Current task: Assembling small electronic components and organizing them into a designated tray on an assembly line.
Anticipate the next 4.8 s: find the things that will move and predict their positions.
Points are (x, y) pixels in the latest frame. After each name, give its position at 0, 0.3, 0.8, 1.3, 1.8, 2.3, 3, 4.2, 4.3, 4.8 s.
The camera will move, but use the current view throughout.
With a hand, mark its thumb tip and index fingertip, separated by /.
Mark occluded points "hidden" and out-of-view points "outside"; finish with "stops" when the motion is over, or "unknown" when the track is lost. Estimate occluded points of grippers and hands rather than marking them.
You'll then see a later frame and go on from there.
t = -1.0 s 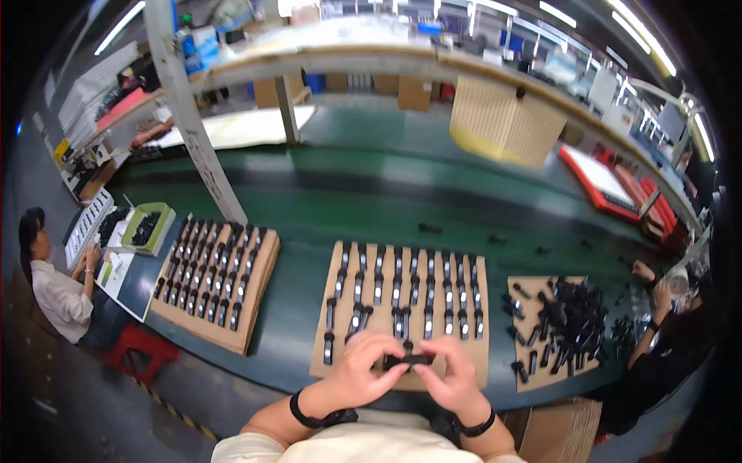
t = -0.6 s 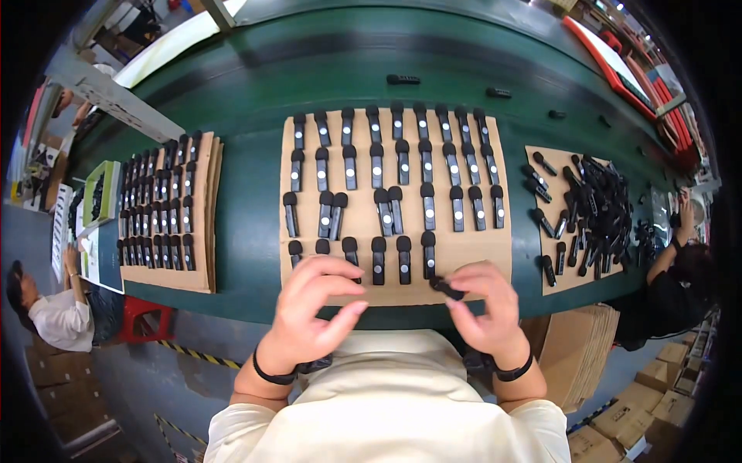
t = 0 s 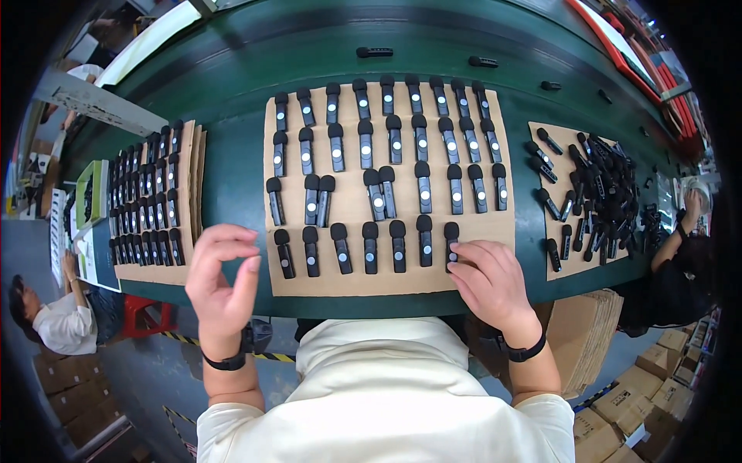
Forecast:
black mini microphone: (374, 52) (374, 52) (374, 52) (374, 52) (295, 46) (207, 73) (378, 297) (484, 247) (483, 249) (482, 236)
black mini microphone: (551, 86) (551, 86) (534, 81) (460, 63) (525, 79) (577, 149) hidden hidden hidden hidden
black mini microphone: (483, 61) (483, 61) (483, 61) (417, 16) (485, 42) (555, 121) hidden hidden hidden hidden
left hand: (256, 258)/(250, 252) (215, 180)/(217, 178) (258, 79)/(257, 82) (294, 65)/(292, 63) (301, 75)/(299, 67) (270, 87)/(274, 78) (363, 308)/(361, 286) (363, 283)/(362, 272) stops
right hand: (456, 279)/(455, 265) (490, 253)/(490, 233) (546, 95)/(542, 79) (470, 68)/(463, 58) (534, 91)/(533, 79) (579, 162)/(578, 139) (385, 305)/(383, 280) (485, 271)/(487, 260) (484, 274)/(486, 264) (478, 269)/(481, 256)

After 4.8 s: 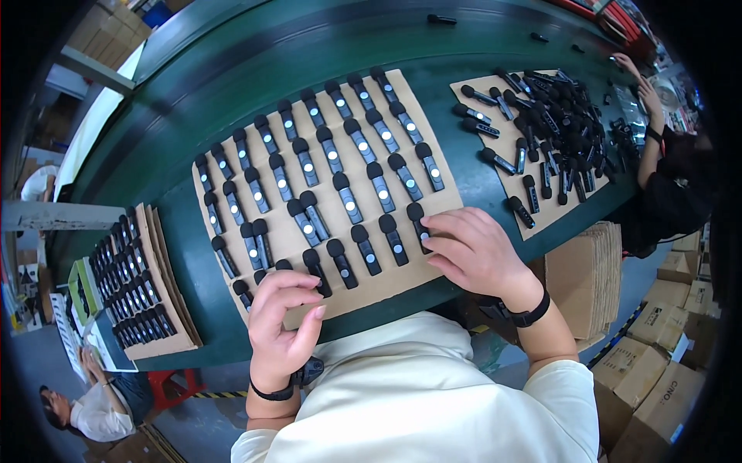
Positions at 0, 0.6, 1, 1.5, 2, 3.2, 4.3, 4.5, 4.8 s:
black mini microphone: (521, 212) (518, 212) (392, 289) (366, 301) (374, 296) (445, 218) stops
pair of black mini microphones: hidden hidden hidden hidden hidden hidden (328, 46) (352, 41) (471, 63)
left hand: (320, 305)/(314, 299) (326, 303)/(320, 296) (371, 310)/(366, 279) (358, 312)/(348, 291) (363, 310)/(349, 288) (212, 321)/(204, 309) (237, 330)/(215, 305) (236, 329)/(215, 304) (233, 325)/(212, 303)
right hand: (439, 255)/(435, 243) (520, 221)/(528, 209) (406, 292)/(396, 272) (375, 306)/(360, 285) (376, 304)/(369, 287) (484, 209)/(480, 189) (341, 51)/(331, 44) (365, 47)/(355, 39) (479, 78)/(474, 63)

